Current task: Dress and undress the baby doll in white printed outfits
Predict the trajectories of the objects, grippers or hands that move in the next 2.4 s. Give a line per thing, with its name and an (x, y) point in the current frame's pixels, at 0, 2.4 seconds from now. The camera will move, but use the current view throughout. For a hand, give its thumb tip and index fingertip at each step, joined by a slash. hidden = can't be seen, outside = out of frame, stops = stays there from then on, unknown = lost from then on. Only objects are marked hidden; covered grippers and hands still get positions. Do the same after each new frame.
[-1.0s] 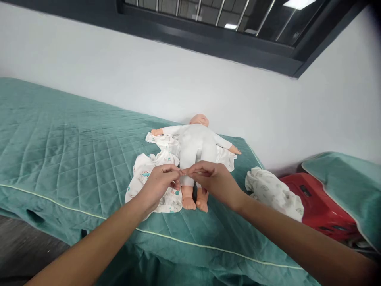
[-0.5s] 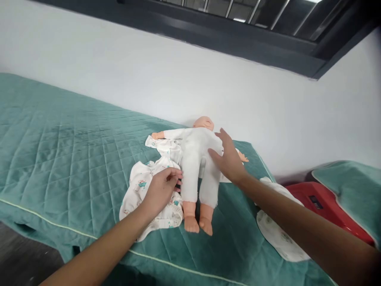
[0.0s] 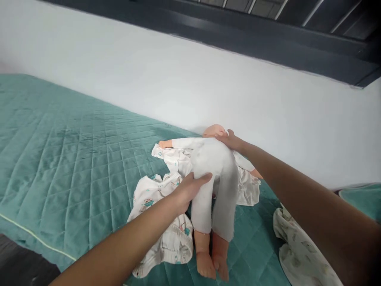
baby doll with white cloth body: (213, 161) (106, 142)
white baby shirt with colorful print: (179, 160) (213, 193)

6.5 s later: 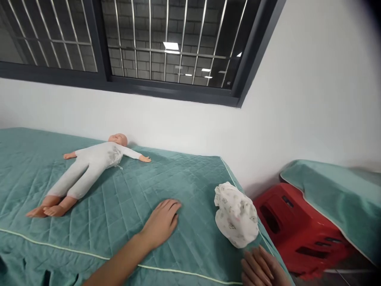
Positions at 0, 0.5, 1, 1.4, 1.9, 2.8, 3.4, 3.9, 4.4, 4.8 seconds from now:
cream wrap shirt with faint print: (236, 218) (236, 218) (197, 197) (186, 190) (187, 195) (164, 193) (169, 197) (157, 195) (151, 208) (152, 221)
cream baby pants with olive print: (235, 205) (235, 205) (198, 194) (186, 189) (187, 200) (179, 196) (178, 198) (167, 197) (162, 191) (175, 191)
left hand: (174, 214)/(183, 204) (194, 189)/(198, 188) (185, 176)/(189, 175) (182, 172)/(184, 172) (183, 174)/(183, 175) (155, 171)/(155, 173) (163, 184)/(163, 180) (144, 176)/(145, 178) (146, 178)/(148, 180) (143, 176)/(146, 179)

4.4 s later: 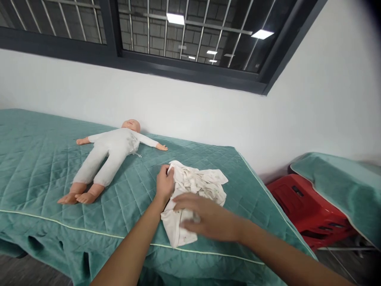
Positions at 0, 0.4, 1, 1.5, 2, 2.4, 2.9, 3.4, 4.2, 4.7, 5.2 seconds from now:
cream wrap shirt with faint print: (185, 199) (187, 211) (184, 208) (184, 210) (186, 217) outside (288, 208) (220, 227) (190, 204) (189, 191) (188, 175)
cream baby pants with olive print: (201, 183) (203, 182) (269, 191) (259, 199) stops
left hand: (173, 168)/(174, 170) (169, 166)/(171, 169) (162, 164)/(164, 166) (162, 166)/(160, 162) (176, 172)/(178, 158) (224, 193)/(225, 176) (201, 102)/(219, 95) (168, 164)/(159, 161) (179, 179)/(175, 170) (179, 171)/(175, 158) (179, 161)/(175, 151)
right hand: (184, 224)/(176, 209) (209, 189)/(208, 183) (276, 176)/(278, 174) (231, 204)/(228, 192) (200, 175)/(200, 174) (247, 180)/(215, 171) (353, 156)/(307, 146) (273, 177)/(259, 172) (194, 184)/(201, 176) (201, 175)/(205, 163) (197, 162)/(204, 154)

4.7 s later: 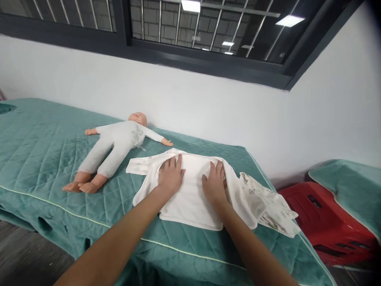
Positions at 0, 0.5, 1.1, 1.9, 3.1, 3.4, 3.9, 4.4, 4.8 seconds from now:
cream wrap shirt with faint print: (192, 191) (192, 174) (194, 174) (191, 176) (191, 175) (191, 175) (191, 175) (192, 174) (195, 173)
left hand: (183, 169)/(180, 154) (184, 158)/(181, 148) (185, 158)/(183, 148) (184, 158)/(180, 151) (185, 171)/(177, 162) (185, 175)/(178, 165) (185, 189)/(181, 177) (145, 159)/(141, 154) (143, 153)/(146, 148)
right hand: (207, 175)/(212, 163) (203, 161)/(211, 153) (205, 164)/(212, 156) (201, 164)/(209, 157) (199, 174)/(206, 165) (199, 178)/(205, 169) (195, 193)/(199, 180) (179, 176)/(177, 165) (166, 154)/(163, 149)

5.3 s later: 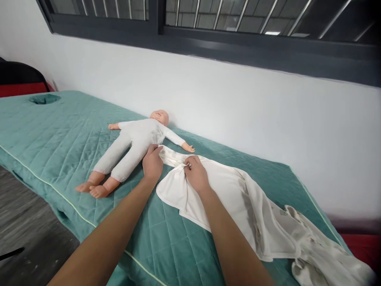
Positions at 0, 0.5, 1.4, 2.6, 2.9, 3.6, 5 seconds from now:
cream wrap shirt with faint print: (220, 195) (226, 199) (228, 202) (230, 203) (229, 202) (224, 203) (216, 195)
left hand: (156, 156)/(163, 147) (159, 161)/(162, 155) (183, 201)/(186, 200) (187, 212)/(198, 204) (193, 212)/(198, 210) (191, 194)/(191, 195) (182, 191)/(185, 179)
right hand: (189, 167)/(184, 164) (201, 173)/(197, 171) (202, 172)/(203, 171) (218, 173)/(217, 168) (216, 174)/(216, 169) (217, 166)/(215, 160) (195, 170)/(201, 156)

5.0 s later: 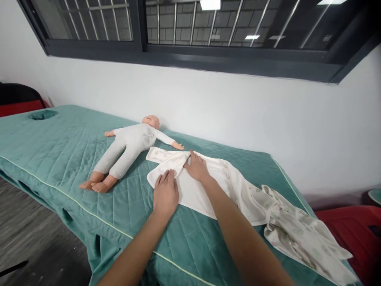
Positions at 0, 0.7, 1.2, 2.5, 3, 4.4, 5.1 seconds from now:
left hand: (172, 181)/(174, 171) (174, 183)/(176, 174) (180, 185)/(183, 176) (230, 181)/(232, 175) (231, 180)/(235, 168) (244, 217)/(240, 215) (214, 186)/(213, 182)
right hand: (185, 163)/(189, 151) (248, 186)/(256, 192) (261, 177)/(259, 177) (272, 182)/(273, 177) (245, 176)/(245, 177) unknown

